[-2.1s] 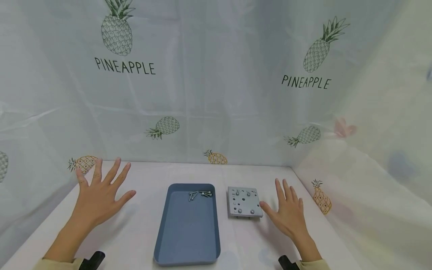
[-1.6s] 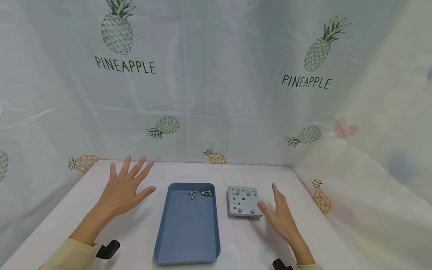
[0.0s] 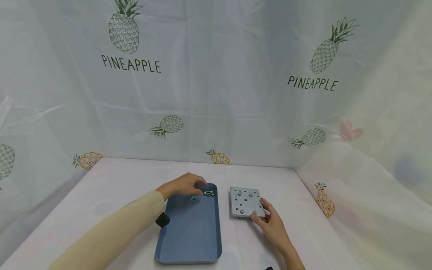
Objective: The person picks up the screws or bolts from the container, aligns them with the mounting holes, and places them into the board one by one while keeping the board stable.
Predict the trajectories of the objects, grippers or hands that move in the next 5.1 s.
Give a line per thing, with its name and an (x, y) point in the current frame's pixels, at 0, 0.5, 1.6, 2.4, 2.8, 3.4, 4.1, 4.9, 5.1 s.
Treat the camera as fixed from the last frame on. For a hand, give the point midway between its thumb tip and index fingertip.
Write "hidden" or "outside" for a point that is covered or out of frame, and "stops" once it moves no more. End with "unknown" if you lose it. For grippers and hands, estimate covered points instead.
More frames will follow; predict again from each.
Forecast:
silver screw: (205, 192) (205, 192) (206, 191) (209, 189) (215, 188) (234, 184) (250, 188) (257, 189) (257, 189)
left hand: (204, 192) (205, 196) (205, 194) (208, 191) (216, 188) (237, 185) (252, 189) (259, 191) (259, 191)

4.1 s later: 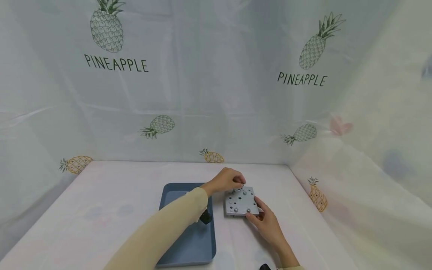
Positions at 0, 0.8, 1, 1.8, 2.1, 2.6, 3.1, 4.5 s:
left hand: (245, 187) (252, 189) (252, 189) (238, 182) (218, 184) (204, 195) (202, 199) (202, 199)

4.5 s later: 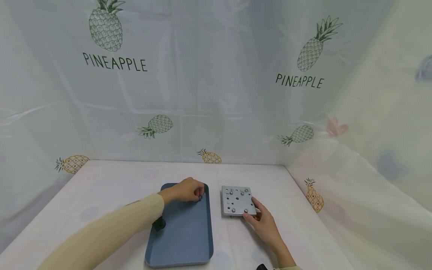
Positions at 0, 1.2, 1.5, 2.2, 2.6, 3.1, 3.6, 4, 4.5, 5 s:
silver screw: (200, 195) (208, 187) (214, 186) (230, 184) (236, 184) (238, 183) (238, 186) (238, 187) stops
left hand: (199, 200) (209, 189) (217, 187) (233, 186) (238, 186) (241, 186) (241, 188) (240, 189) (238, 188) (221, 186)

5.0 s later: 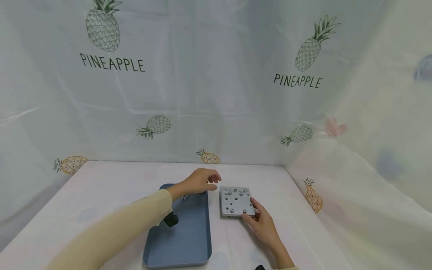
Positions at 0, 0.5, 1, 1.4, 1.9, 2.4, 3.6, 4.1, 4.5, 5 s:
silver screw: hidden (199, 194) (199, 194) (199, 194) (196, 199) (196, 196) (206, 183) (212, 184) (216, 184) (222, 185)
left hand: (219, 186) (200, 193) (198, 199) (198, 201) (195, 203) (197, 200) (207, 185) (214, 184) (218, 183) (224, 185)

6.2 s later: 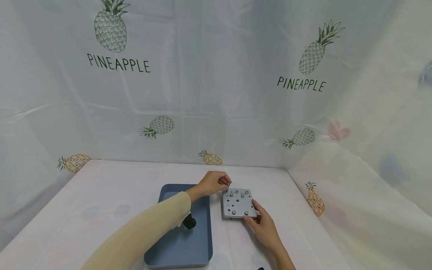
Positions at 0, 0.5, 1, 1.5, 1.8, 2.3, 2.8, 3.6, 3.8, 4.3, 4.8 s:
left hand: (230, 187) (230, 190) (230, 190) (229, 192) (226, 190) (207, 191) (188, 196) (184, 202) (183, 202) (185, 202) (185, 196)

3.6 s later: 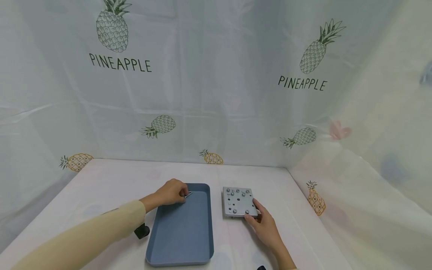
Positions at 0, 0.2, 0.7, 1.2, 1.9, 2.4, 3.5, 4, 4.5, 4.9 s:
silver screw: (187, 196) (187, 196) (191, 197) (188, 194) (190, 194) (195, 192) (220, 192) (226, 195) stops
left hand: (185, 201) (184, 201) (186, 201) (186, 195) (190, 194) (196, 191) (225, 192) (229, 194) (232, 196) (233, 195)

